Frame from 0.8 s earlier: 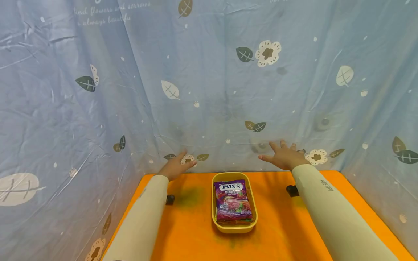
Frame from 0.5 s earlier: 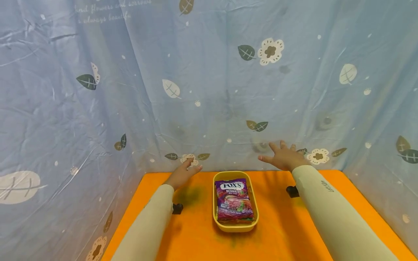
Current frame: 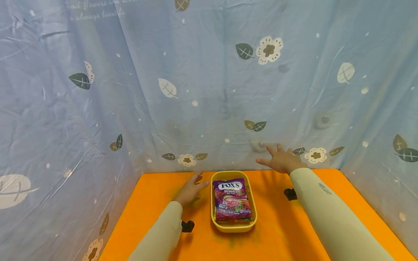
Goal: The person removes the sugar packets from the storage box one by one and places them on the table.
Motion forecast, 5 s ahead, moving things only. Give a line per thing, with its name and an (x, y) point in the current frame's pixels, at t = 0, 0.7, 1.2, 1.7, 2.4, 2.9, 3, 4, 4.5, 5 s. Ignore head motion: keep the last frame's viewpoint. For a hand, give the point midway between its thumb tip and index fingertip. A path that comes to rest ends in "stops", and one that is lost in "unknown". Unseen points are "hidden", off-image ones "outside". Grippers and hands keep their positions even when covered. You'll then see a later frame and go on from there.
purple Fox's candy packet: (232, 199) (232, 199) (232, 199) (232, 199) (232, 199) (231, 198) (232, 199) (233, 195) (241, 184) (247, 182)
left hand: (206, 177) (214, 191) stops
right hand: (264, 154) (257, 160) (252, 166) (244, 170) (235, 183) (238, 187) (238, 187) (238, 184) (248, 174) (254, 172)

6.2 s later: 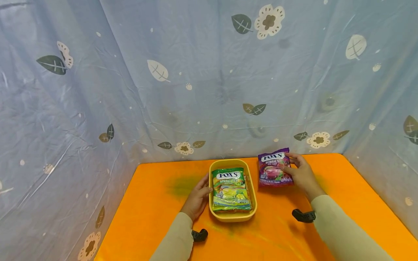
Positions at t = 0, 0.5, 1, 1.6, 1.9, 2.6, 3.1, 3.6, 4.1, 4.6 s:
purple Fox's candy packet: (275, 168) (269, 175) (271, 178) stops
right hand: (285, 159) (278, 166) (285, 171) (299, 170) (295, 166) (264, 167) (245, 170) (235, 175) stops

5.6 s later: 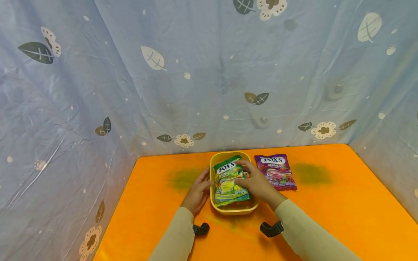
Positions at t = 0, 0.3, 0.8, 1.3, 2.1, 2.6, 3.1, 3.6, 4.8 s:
green Fox's candy packet: (231, 181) (232, 181) (232, 178) (233, 177) (237, 174) (244, 173) (256, 169) (273, 167) (305, 167)
right hand: (236, 171) (237, 172) (240, 169) (241, 168) (247, 165) (255, 164) (267, 162) (286, 158) (321, 159)

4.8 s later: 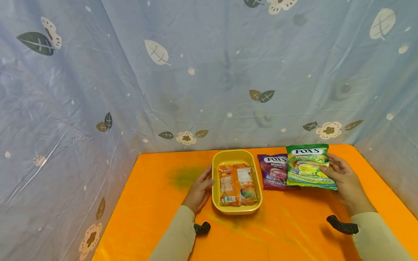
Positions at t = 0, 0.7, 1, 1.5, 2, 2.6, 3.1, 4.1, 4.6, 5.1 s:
green Fox's candy packet: (310, 167) (318, 174) (318, 174) stops
right hand: (327, 159) (332, 164) (332, 165) (335, 171) (338, 174) (340, 170) (316, 162) (246, 168) (239, 174) (239, 175)

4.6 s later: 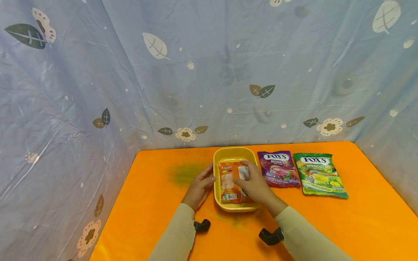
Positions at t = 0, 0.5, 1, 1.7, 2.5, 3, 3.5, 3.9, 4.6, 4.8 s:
orange Fox's candy packet: (236, 183) (236, 183) (234, 181) (234, 182) (234, 182) (234, 180) (233, 178) (235, 176) (247, 178) (252, 180)
right hand: (239, 171) (239, 172) (238, 170) (237, 169) (236, 170) (237, 169) (239, 168) (244, 165) (258, 166) (263, 169)

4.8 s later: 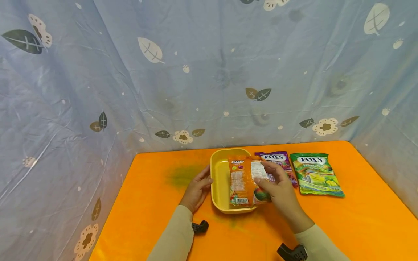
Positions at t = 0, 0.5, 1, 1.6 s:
orange Fox's candy packet: (250, 181) (269, 188) (287, 195) (287, 209)
right hand: (260, 169) (282, 176) (299, 185) (297, 195)

